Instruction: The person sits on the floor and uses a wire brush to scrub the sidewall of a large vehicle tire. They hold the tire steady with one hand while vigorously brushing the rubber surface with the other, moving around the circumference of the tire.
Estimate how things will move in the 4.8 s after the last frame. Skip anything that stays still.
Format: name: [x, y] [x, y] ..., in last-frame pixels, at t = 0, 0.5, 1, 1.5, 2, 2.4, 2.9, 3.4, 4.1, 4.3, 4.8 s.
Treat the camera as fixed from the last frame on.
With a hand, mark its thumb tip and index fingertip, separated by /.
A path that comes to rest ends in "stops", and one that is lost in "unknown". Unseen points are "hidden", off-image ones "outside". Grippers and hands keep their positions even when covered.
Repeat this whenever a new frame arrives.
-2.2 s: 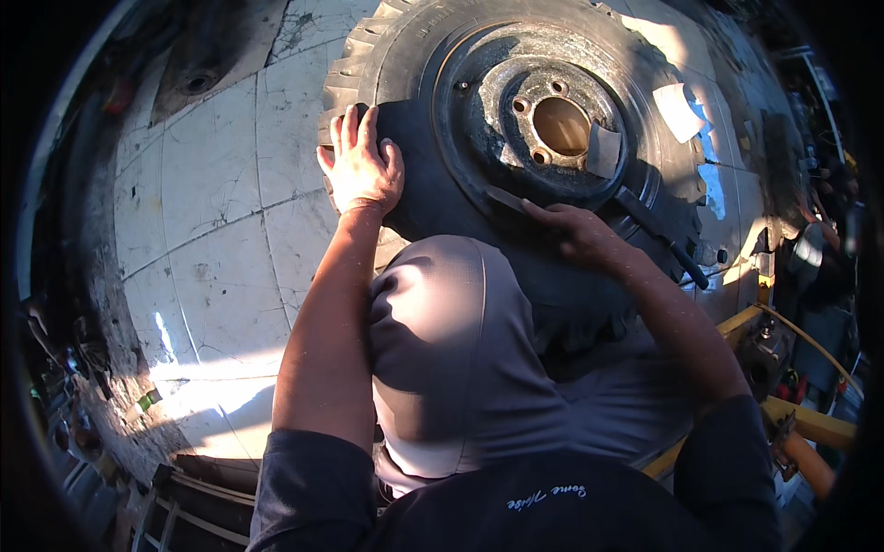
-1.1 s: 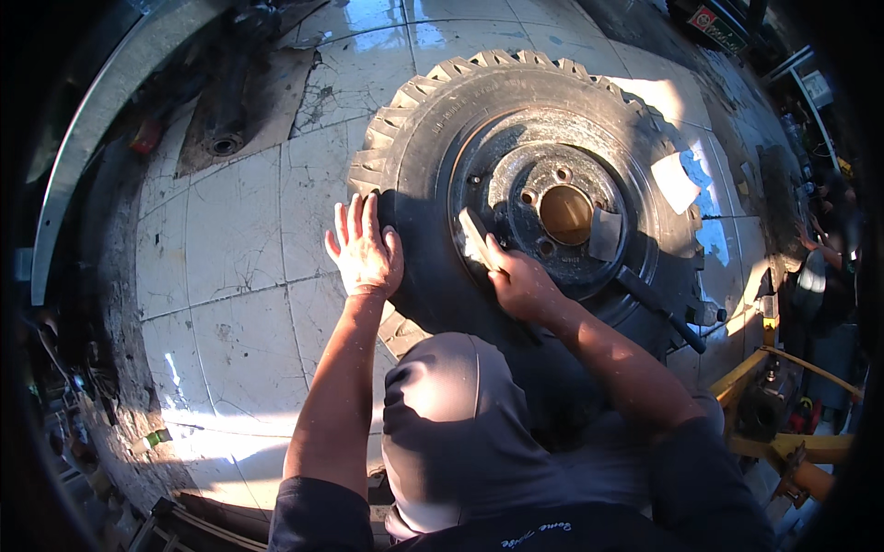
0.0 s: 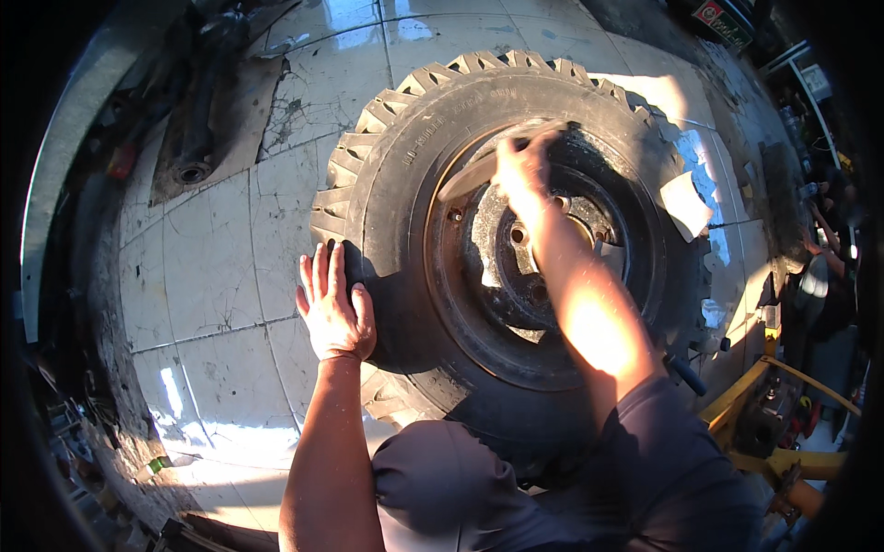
wooden-handled wire brush: [495, 157] [530, 150] [536, 143] [459, 294] [604, 305] stops
large treaded tire on steel rim: [525, 251] [525, 251] [525, 251] [525, 251] [525, 251] [535, 252] [543, 252] [559, 256] [528, 241] [528, 244] [536, 248]
right hand: [499, 139]/[550, 140] [535, 128]/[580, 131] [537, 125]/[568, 133] [462, 320]/[471, 250] [614, 362]/[636, 333] [601, 412]/[621, 424] [613, 397]/[642, 406] [653, 368]/[674, 379] [615, 393]/[626, 394] [551, 400]/[600, 398] [571, 393]/[630, 383]

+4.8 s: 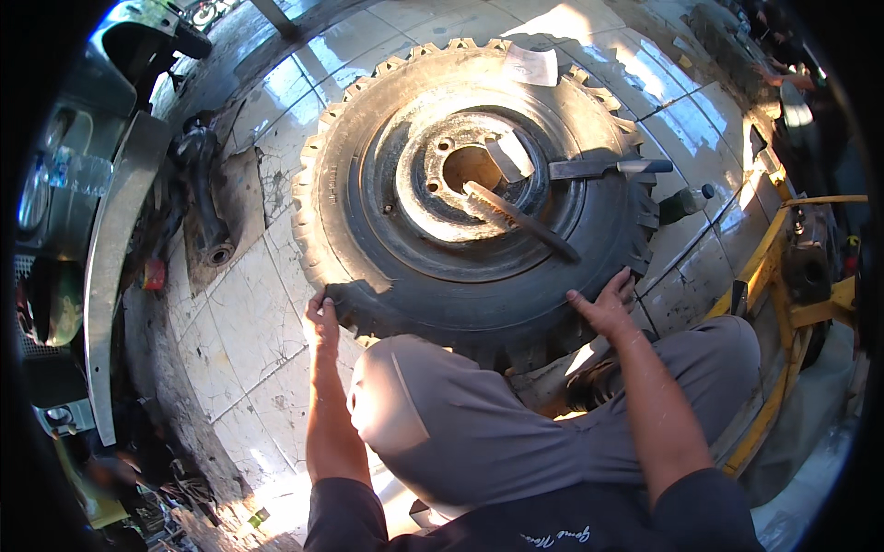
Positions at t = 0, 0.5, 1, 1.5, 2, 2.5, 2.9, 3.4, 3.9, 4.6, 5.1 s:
flat metal scraper with blue handle: [610, 167] [610, 167] [610, 167] [611, 145] [560, 147] [495, 269] [489, 259] [481, 257] [472, 260] [540, 272] [524, 268]
left hand: [328, 298]/[325, 290] [388, 320]/[379, 314] [294, 240]/[284, 225] [354, 237]/[329, 222] [357, 257]/[334, 240] [361, 253]/[339, 236] [362, 252]/[338, 237] [363, 250]/[340, 234] [361, 252]/[338, 236] [366, 247]/[341, 232] [366, 244]/[342, 229]
right hand: [567, 294]/[630, 268] [632, 197]/[642, 172] [636, 153]/[623, 116] [627, 154]/[611, 131] [573, 169]/[569, 152] [509, 260]/[482, 256] [504, 252]/[476, 247] [490, 251]/[467, 249] [483, 261]/[462, 256] [522, 268]/[508, 251] [502, 264]/[485, 247]

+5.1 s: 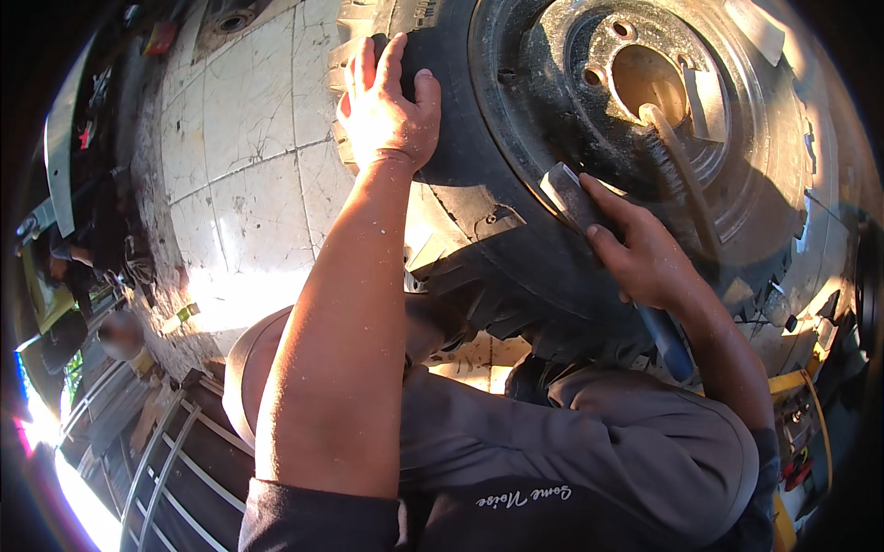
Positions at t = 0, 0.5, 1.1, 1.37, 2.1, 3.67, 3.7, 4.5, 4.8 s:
flat metal scraper with blue handle: [619, 258] [633, 268] [606, 235] [604, 233] [604, 235] [627, 221] [638, 225] [667, 227] [676, 204]
right hand: [599, 232]/[588, 183] [611, 241]/[598, 195] [578, 205]/[567, 159] [580, 206]/[567, 158] [581, 209]/[568, 162] [604, 214]/[599, 164] [612, 218]/[607, 167] [632, 225]/[610, 186] [639, 213]/[611, 185]

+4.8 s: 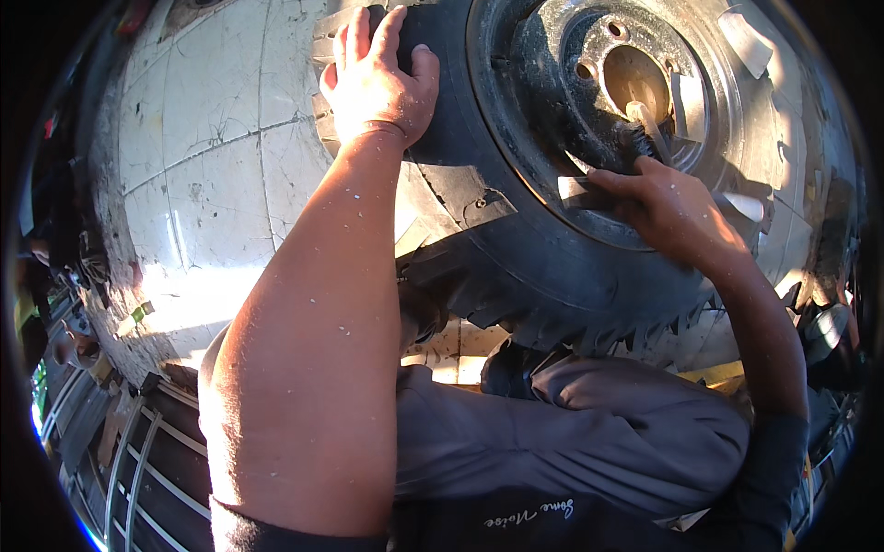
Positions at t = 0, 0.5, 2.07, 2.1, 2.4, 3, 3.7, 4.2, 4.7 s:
flat metal scraper with blue handle: [660, 199] [630, 141] [608, 67] [607, 65] [603, 79] [602, 99] [557, 85] [570, 100] [568, 88]
right hand: [624, 205]/[597, 177] [577, 166]/[558, 151] [524, 59]/[503, 40] [521, 58]/[501, 39] [519, 65]/[502, 47] [519, 70]/[504, 49] [505, 22]/[512, 3] stops

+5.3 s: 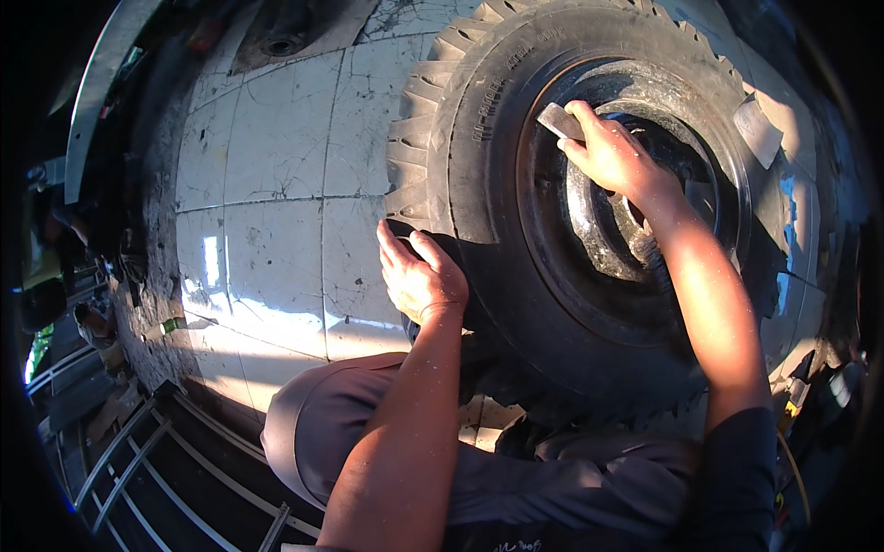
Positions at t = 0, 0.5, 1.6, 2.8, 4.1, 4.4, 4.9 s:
flat metal scraper with blue handle: [622, 161] [644, 144] [622, 170] [630, 157] [561, 234] stops
left hand: [416, 234]/[379, 226] [419, 234]/[382, 225] [417, 234]/[380, 225] [419, 233]/[383, 224] [399, 231]/[363, 223] stops
right hand: [566, 142]/[568, 109] [579, 128]/[568, 97] [562, 132]/[562, 119] [570, 133]/[560, 109] [540, 193]/[527, 202] [542, 189]/[532, 190] [539, 191]/[532, 195]

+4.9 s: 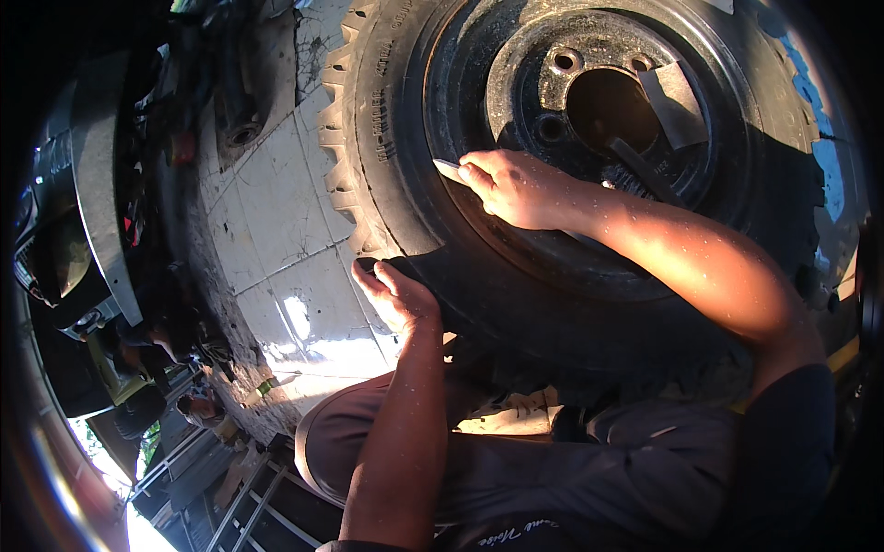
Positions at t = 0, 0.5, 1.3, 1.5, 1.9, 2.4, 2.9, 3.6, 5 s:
flat metal scraper with blue handle: [514, 200] [507, 192] [514, 186] [513, 190] [512, 201] [519, 173] [516, 175] [515, 193] [519, 151]
right hand: [464, 177]/[469, 179] [444, 154]/[450, 156] [447, 139]/[459, 152] [445, 140]/[454, 149] [441, 150]/[443, 151] [455, 116]/[454, 123] [449, 123]/[454, 137] [456, 137]/[459, 158] [449, 84]/[452, 104]

